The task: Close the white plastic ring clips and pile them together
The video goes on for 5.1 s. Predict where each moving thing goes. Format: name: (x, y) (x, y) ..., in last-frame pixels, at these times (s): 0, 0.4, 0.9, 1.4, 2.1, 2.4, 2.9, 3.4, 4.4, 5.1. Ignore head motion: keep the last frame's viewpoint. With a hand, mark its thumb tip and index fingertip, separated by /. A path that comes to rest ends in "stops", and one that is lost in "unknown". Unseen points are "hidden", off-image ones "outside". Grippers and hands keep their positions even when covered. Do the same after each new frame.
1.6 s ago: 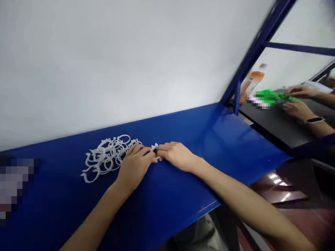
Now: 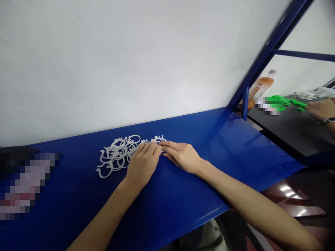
pile of white ring clips: (119, 154) (125, 152) (130, 150) (129, 152) (132, 155) (134, 154) (135, 155) (134, 154) (139, 154) (134, 151)
left hand: (157, 150)/(158, 153) (142, 143)/(145, 140) (130, 139)/(135, 133) (146, 146)/(138, 135) (143, 145)/(143, 140) (136, 139)/(137, 134) (140, 147)/(139, 138) (144, 148)/(142, 141) (149, 136)/(146, 133) (138, 165)/(132, 146)
right hand: (164, 154)/(160, 150) (175, 142)/(173, 134) (174, 145)/(172, 140) stops

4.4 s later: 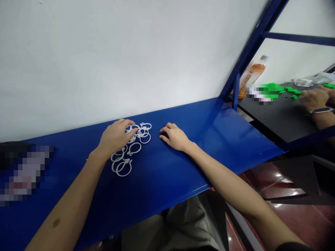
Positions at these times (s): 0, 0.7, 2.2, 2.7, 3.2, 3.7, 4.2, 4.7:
pile of white ring clips: (128, 144) (124, 143) (111, 146) stops
white plastic ring clip: hidden (139, 150) (146, 145) (149, 149) (150, 156) (181, 127) stops
white plastic ring clip: hidden hidden (145, 127) (145, 127) (145, 127) (145, 127) (152, 126) (145, 147)
left hand: (137, 127)/(135, 125) (128, 155)/(122, 138) (143, 140)/(142, 135) (146, 143)/(147, 140) (146, 147)/(148, 149) (148, 147)/(149, 145) (146, 145)/(148, 145) (143, 145)/(151, 137)
right hand: (161, 136)/(161, 132) (160, 136)/(160, 133) (149, 151)/(147, 145) (150, 144)/(148, 144) (150, 151)/(148, 155) (183, 123)/(180, 120) (157, 130)/(156, 127) (156, 148)/(155, 149)

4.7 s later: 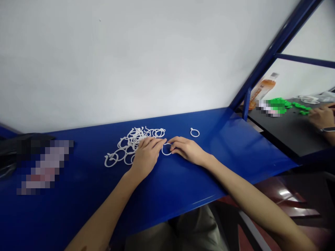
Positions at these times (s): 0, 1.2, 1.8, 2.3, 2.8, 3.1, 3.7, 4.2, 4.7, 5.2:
white plastic ring clip: (167, 149) (177, 137) (193, 129) stops
white plastic ring clip: (160, 132) (160, 132) (161, 144) (170, 146) (169, 158) (169, 161) (195, 126) (199, 127) stops
white plastic ring clip: hidden hidden hidden (164, 144) (164, 144) (164, 144) (164, 147) (171, 154) (171, 146) (172, 143)
left hand: (159, 147)/(167, 140) (165, 148)/(163, 137) (163, 150)/(167, 148) (168, 152)/(170, 146) (167, 149)/(164, 143) (165, 151)/(164, 152) (166, 152)/(166, 144) (169, 156)/(175, 151) (166, 149)/(166, 146) (162, 145)/(160, 145)
right hand: (172, 151)/(170, 152) (179, 134)/(177, 134) (195, 125)/(195, 124) (170, 144)/(169, 149) (169, 153)/(165, 152) (169, 157)/(167, 156) (195, 125)/(195, 124) (200, 125)/(200, 126) (169, 159)/(162, 139) (172, 149)/(167, 141)

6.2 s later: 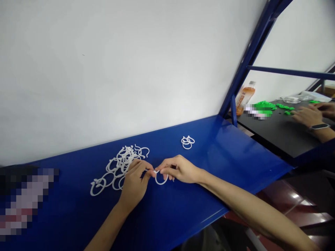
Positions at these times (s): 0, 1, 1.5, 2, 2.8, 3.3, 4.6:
white plastic ring clip: (161, 177) (186, 139) stops
white plastic ring clip: hidden (156, 160) (153, 159) (158, 162) (162, 171) (166, 158) (179, 137)
left hand: (153, 167)/(152, 173) (158, 168)/(163, 164) (148, 155)/(149, 156) (159, 167)/(159, 153) (154, 166)/(157, 171) (154, 164)/(155, 157) (156, 166)/(157, 157)
right hand: (160, 172)/(156, 173) (189, 133)/(187, 134) (164, 157)/(161, 147) (161, 159)/(158, 159) (160, 166)/(159, 168) (167, 152)/(166, 154) (160, 159)/(160, 161)

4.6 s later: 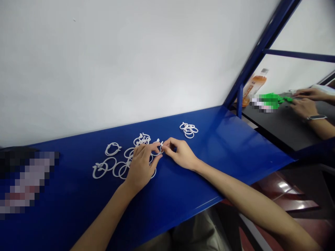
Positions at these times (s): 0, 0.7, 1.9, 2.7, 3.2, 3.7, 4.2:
pile of white ring clips: (126, 158) (126, 158) (126, 158) (144, 155) (134, 154) (122, 160) (122, 160)
white plastic ring clip: (158, 149) (164, 156) (184, 132) stops
left hand: (159, 153)/(160, 144) (152, 151)/(153, 145) (151, 152)/(151, 153) (144, 142)/(144, 142) (127, 137)/(124, 139) (155, 152)/(159, 156) (156, 151)/(158, 143)
right hand: (163, 147)/(163, 149) (163, 150)/(162, 152) (185, 128)/(182, 127) (161, 155)/(158, 144) (162, 152)/(159, 146) (163, 146)/(161, 143) (167, 143)/(164, 142)

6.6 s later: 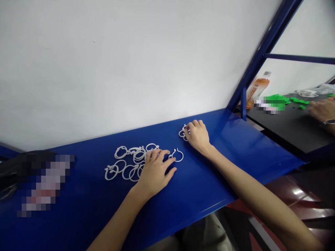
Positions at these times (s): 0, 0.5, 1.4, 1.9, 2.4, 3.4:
white plastic ring clip: (177, 155) (179, 158) (179, 169) (194, 130) (194, 129) (196, 131)
white plastic ring clip: (166, 157) (166, 157) (166, 157) (166, 157) (170, 155) (171, 152)
left hand: (173, 166)/(176, 159) (173, 166)/(176, 159) (170, 159)/(170, 162) (170, 164)/(169, 160) (167, 159)/(167, 162) (166, 154)/(163, 152)
right hand: (187, 128)/(188, 129) (182, 154)/(183, 154) (176, 165)/(174, 167) (191, 128)/(189, 128) (191, 127)/(189, 127) (174, 150)/(174, 150)

